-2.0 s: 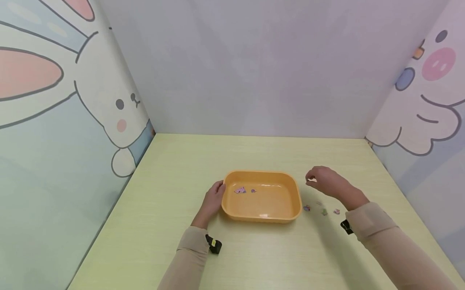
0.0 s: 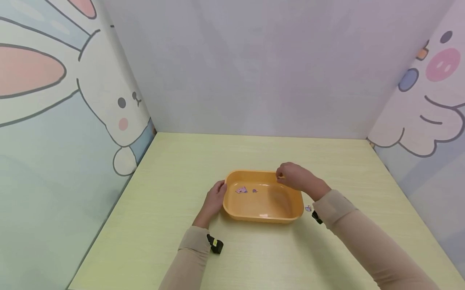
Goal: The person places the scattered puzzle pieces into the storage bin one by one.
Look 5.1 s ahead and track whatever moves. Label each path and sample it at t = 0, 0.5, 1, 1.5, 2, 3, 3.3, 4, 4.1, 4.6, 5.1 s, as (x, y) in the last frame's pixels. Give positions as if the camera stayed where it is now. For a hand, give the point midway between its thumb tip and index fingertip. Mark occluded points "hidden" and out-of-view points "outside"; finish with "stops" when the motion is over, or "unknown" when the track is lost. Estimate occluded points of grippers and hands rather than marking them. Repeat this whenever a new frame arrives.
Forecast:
small purple puzzle piece: (280, 177) (272, 178) hidden hidden hidden hidden hidden hidden (268, 190) stops
right hand: (279, 183) (271, 184) (269, 187) (269, 191) (267, 190) (265, 191) (266, 189) (264, 190) (264, 189) (267, 185) (274, 185)

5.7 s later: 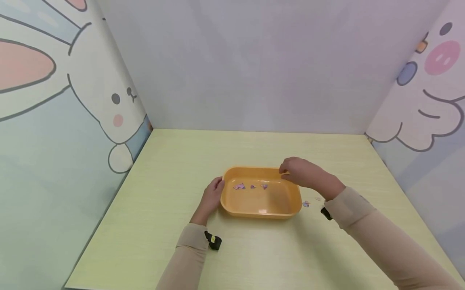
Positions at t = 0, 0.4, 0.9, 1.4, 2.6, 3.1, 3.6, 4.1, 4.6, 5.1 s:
right hand: (283, 179) (291, 181) (299, 186) (307, 192) (307, 206) (305, 207) (303, 207) (304, 207) (306, 205) (307, 201)

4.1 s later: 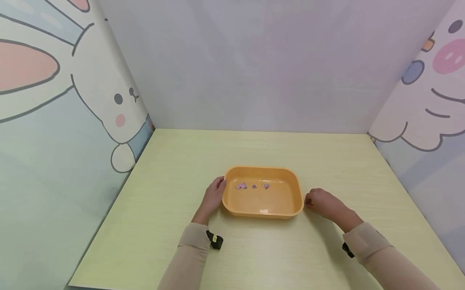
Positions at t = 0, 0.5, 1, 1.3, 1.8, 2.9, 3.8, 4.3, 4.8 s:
small purple puzzle piece: (307, 204) (308, 202) (311, 198) (311, 193) (306, 186) (294, 178) hidden hidden hidden
right hand: (309, 208) (310, 206) (312, 202) (312, 198) (308, 190) (295, 182) (282, 183) (279, 186) unknown

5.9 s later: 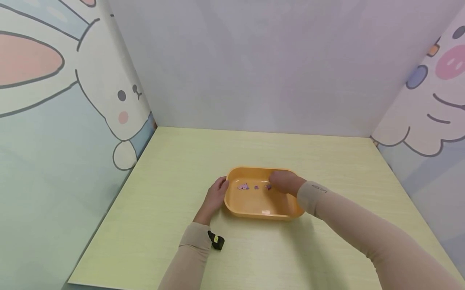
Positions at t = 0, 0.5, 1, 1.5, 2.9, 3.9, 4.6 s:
right hand: (277, 188) (280, 190) (285, 184) (289, 183) (312, 188) (324, 200) (328, 205)

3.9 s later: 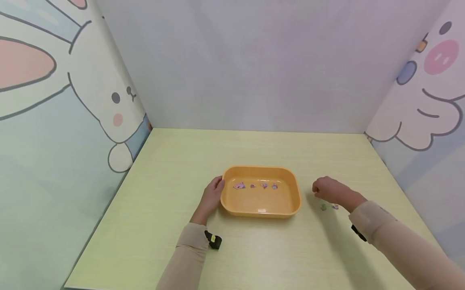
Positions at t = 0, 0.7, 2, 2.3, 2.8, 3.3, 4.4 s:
right hand: (318, 197) (322, 202) (322, 202) (323, 200) (319, 196) (315, 192) (299, 188)

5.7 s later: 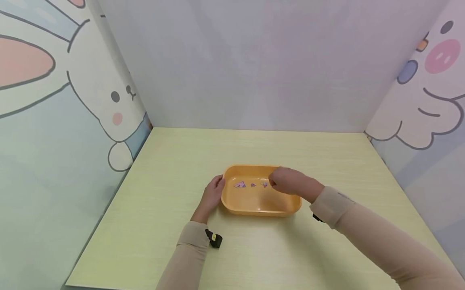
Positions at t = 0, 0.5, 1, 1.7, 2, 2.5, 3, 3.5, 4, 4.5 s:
right hand: (277, 188) (266, 188) (257, 190) (243, 196) (243, 197) (241, 198) (241, 198) (249, 195) (268, 188) (286, 184)

